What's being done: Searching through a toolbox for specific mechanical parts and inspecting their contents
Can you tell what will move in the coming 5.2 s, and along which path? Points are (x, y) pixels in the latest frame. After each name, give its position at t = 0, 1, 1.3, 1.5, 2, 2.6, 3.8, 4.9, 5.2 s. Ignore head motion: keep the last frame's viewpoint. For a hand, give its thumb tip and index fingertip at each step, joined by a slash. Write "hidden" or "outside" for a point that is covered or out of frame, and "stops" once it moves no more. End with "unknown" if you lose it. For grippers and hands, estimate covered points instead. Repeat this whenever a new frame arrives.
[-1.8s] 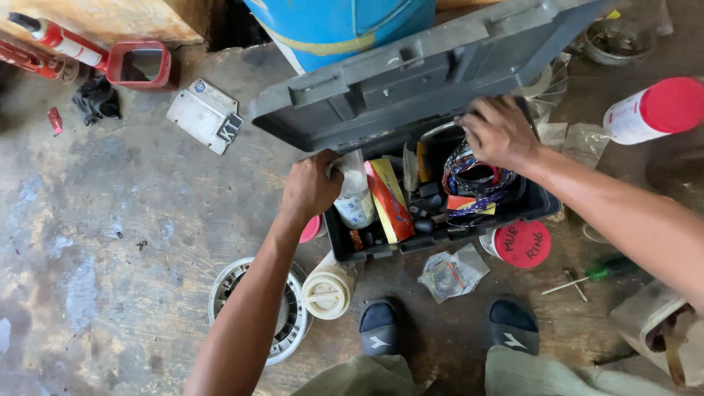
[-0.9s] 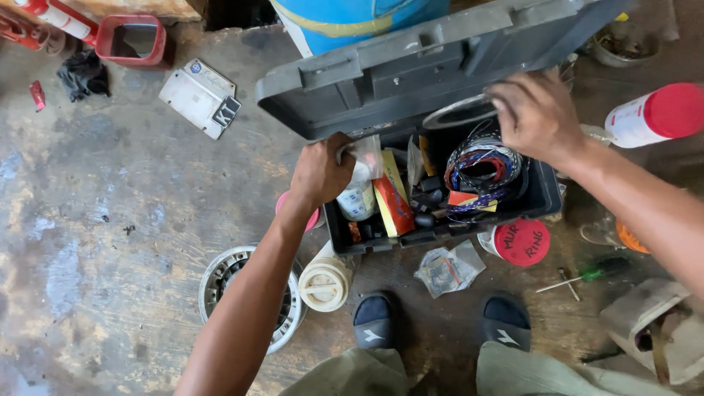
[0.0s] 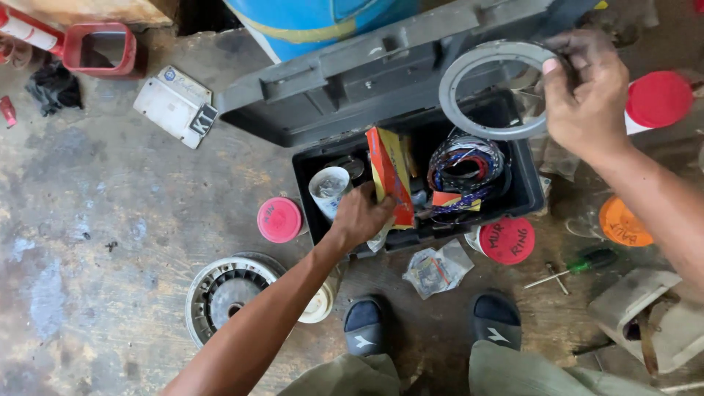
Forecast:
gray metal ring: (500, 90) (538, 96) (520, 110) (498, 132) (485, 143) (490, 126) (498, 126) (493, 134) (485, 140)
long red and yellow box: (391, 177) (496, 140) stops
white cup with blue pattern: (332, 192) (332, 192) (343, 190) (347, 201) (345, 190) (344, 186) (373, 142) (396, 155) (407, 147)
small clear plastic bag: (381, 233) hidden hidden hidden (371, 140) (369, 124) (369, 107) (386, 120) (401, 114)
left hand: (389, 198)/(382, 202) (353, 135)/(345, 143) (346, 167)/(334, 159) (368, 180)/(358, 159) (356, 142)/(362, 133) (352, 138)/(354, 115) (351, 130)/(349, 105) (380, 147)/(372, 125) (390, 141)/(387, 121)
right hand: (554, 67)/(556, 45) (599, 62)/(600, 34) (569, 73)/(556, 48) (535, 95)/(524, 75) (513, 99)/(497, 91) (539, 89)/(530, 74) (553, 90)/(552, 71) (544, 101)/(535, 85) (535, 104)/(524, 88)

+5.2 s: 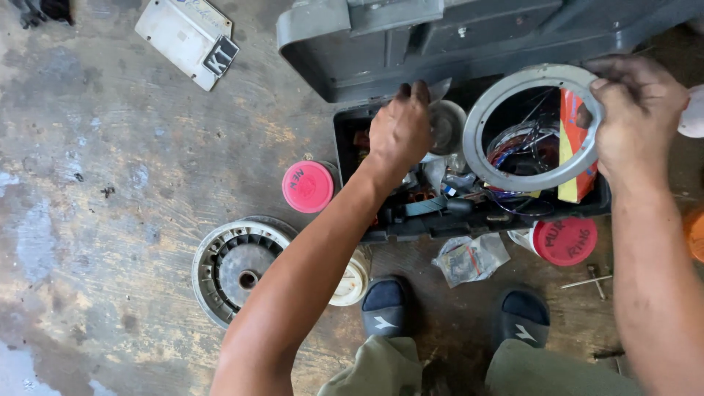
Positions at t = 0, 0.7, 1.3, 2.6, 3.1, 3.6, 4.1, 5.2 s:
gray metal ring: (535, 128) (538, 118) (537, 115) (550, 106) (544, 108) (554, 111) (562, 115) (549, 123)
small clear plastic bag: (437, 90) (375, 139) hidden (382, 178) stops
small worn orange box: (367, 215) (367, 215) hidden (387, 192) (399, 191) hidden hidden hidden
left hand: (422, 122)/(421, 98) (359, 147)/(361, 126) (390, 180)/(390, 165) (370, 214)/(373, 167) (372, 215)/(386, 170) (380, 198)/(389, 191) (439, 198)/(435, 198) (430, 188)/(425, 191)
right hand: (604, 89)/(595, 68) (607, 76)/(602, 59) (606, 78)/(598, 56) (615, 63)/(606, 46) (608, 65)/(603, 45) (618, 66)/(605, 49) (602, 78)/(601, 50) (469, 197)/(471, 196)

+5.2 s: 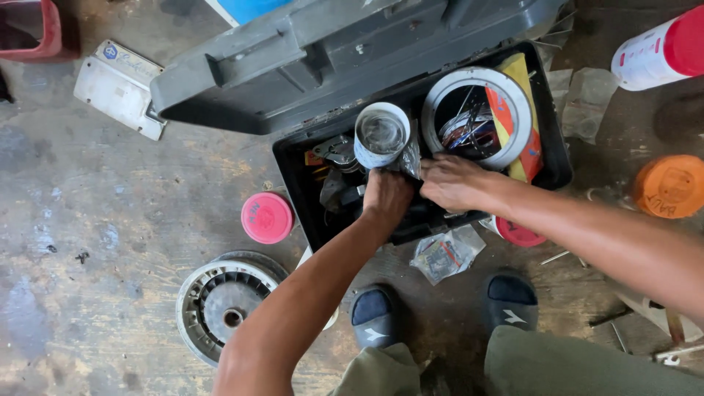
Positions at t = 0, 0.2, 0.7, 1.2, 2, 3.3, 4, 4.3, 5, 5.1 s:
small worn orange box: hidden hidden hidden hidden (332, 195) (316, 196) (316, 195) stops
blue SKF bearing box: hidden hidden (439, 190) (431, 187) (394, 170) (352, 176) (350, 174) (349, 172) (342, 170) (343, 171)
left hand: (399, 190)/(394, 194) (398, 190)/(395, 195) (386, 193)/(393, 173) (436, 223)/(409, 166) (343, 214)/(320, 176) (352, 204)/(329, 156) (350, 202)/(324, 151) (351, 198)/(324, 149) (347, 199)/(317, 151) (348, 197)/(318, 150)
right hand: (437, 194)/(438, 192) (425, 187)/(432, 188) (442, 184)/(458, 176) (451, 170)/(446, 172) (409, 182)/(406, 156) (417, 178)/(418, 166) (413, 175)/(422, 175) (406, 179)/(416, 169) stops

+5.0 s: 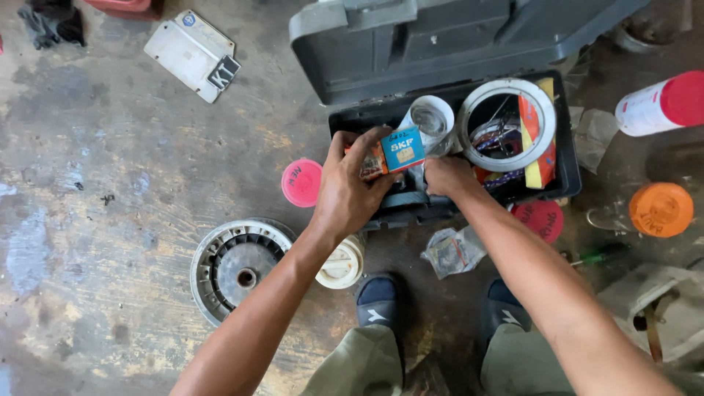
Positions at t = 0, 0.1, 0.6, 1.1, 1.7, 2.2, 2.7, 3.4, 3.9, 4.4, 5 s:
small worn orange box: (371, 161) (372, 162) (369, 171) (382, 181) (387, 183) (389, 186) (393, 186) hidden hidden hidden hidden
blue SKF bearing box: (403, 148) (404, 149) (399, 158) (415, 168) (423, 171) (427, 173) (431, 175) (375, 193) (356, 171) (361, 164) (367, 164)
small white bearing box: hidden hidden (456, 173) (474, 166) (474, 170) (482, 178) (471, 173) (373, 212) (349, 185) (354, 176) (360, 177)
left hand: (399, 176)/(387, 127) (401, 174)/(388, 126) (397, 183)/(386, 135) (408, 194)/(398, 146) (420, 199)/(407, 147) (424, 201)/(411, 146) (428, 201)/(418, 147) (355, 190)/(362, 178) (346, 166)/(346, 161) (352, 156)/(352, 152) (362, 156)/(362, 155)
right hand: (428, 189)/(433, 174) (428, 189)/(435, 177) (473, 173)/(472, 162) (467, 200)/(493, 166) (463, 197)/(483, 155) (475, 197)/(493, 153) (454, 198)/(490, 157) (358, 223)/(382, 194) (436, 194)/(441, 199) (418, 191)/(426, 190) (499, 166)/(493, 152)

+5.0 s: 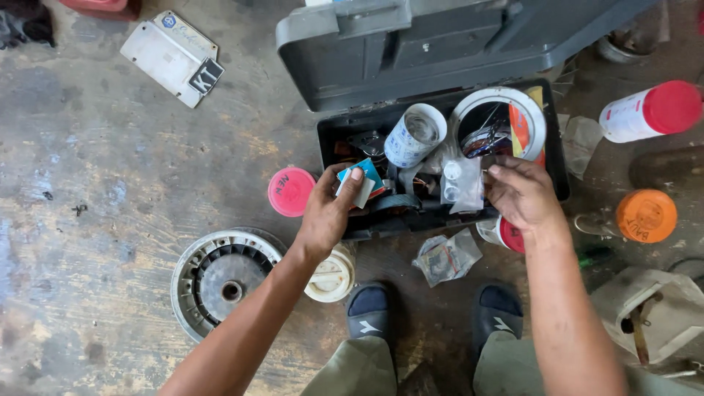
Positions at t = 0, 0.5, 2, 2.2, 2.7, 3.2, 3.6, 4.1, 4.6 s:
blue SKF bearing box: (365, 176) (398, 186) (337, 171) (332, 163) (336, 162) (333, 160) (337, 163) (337, 146) (381, 132)
small white bearing box: (359, 190) (392, 201) hidden hidden hidden hidden hidden hidden hidden
clear plastic bag with metal rings: (462, 184) (466, 193) (363, 192) (360, 181) (367, 178) (362, 176) (368, 178) (369, 164) (431, 141)
small red and yellow carton: (478, 184) (478, 184) (478, 184) (478, 184) (474, 177) (469, 171) (471, 168) (453, 159) (604, 179)
left hand: (360, 169)/(359, 167) (407, 191)/(396, 175) (353, 186)/(336, 156) (343, 185)/(331, 150) (351, 172)/(333, 147) (347, 171)/(330, 148) (354, 171)/(336, 148) (357, 155)/(333, 131) (412, 134)/(369, 99)
right hand: (498, 173)/(490, 159) (498, 172)/(488, 159) (498, 147)/(493, 137) (552, 138)/(545, 124) (462, 188)/(464, 186) (482, 163)/(477, 148) (496, 148)/(473, 132) (477, 151)/(462, 139) (630, 195)/(596, 136)

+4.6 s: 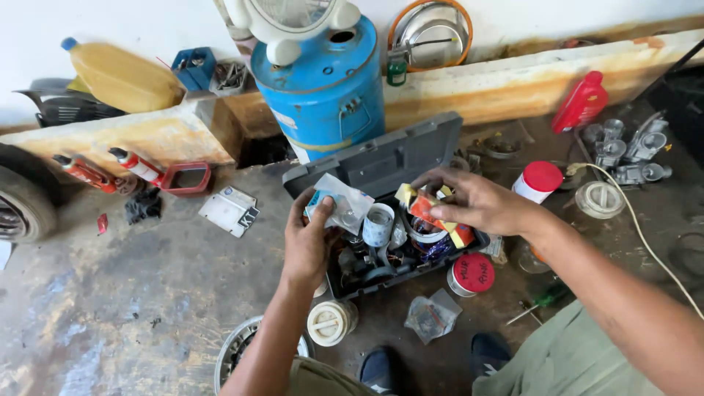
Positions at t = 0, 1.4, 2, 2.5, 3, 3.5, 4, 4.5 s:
blue SKF bearing box: (318, 202) (340, 204) (341, 203) (330, 204) (323, 204) (317, 196) (287, 206) (294, 204)
clear plastic bag with metal rings: (344, 204) (373, 213) (371, 213) (361, 209) (357, 205) (353, 202) (319, 210) (324, 210)
small red and yellow carton: (425, 206) (452, 196) (459, 204) (467, 187) (452, 192) (425, 209) (408, 222) (412, 232)
left hand: (328, 199)/(313, 190) (356, 204)/(342, 187) (354, 205)/(341, 186) (345, 203)/(330, 185) (339, 200)/(322, 183) (330, 198)/(316, 181) (301, 210)/(286, 191) (308, 209)/(292, 190)
right hand: (435, 210)/(415, 187) (433, 223)/(436, 189) (437, 224)/(444, 194) (444, 205)/(458, 171) (430, 210)/(441, 173) (423, 225)/(428, 203) (405, 239)/(417, 228) (411, 249)/(416, 234)

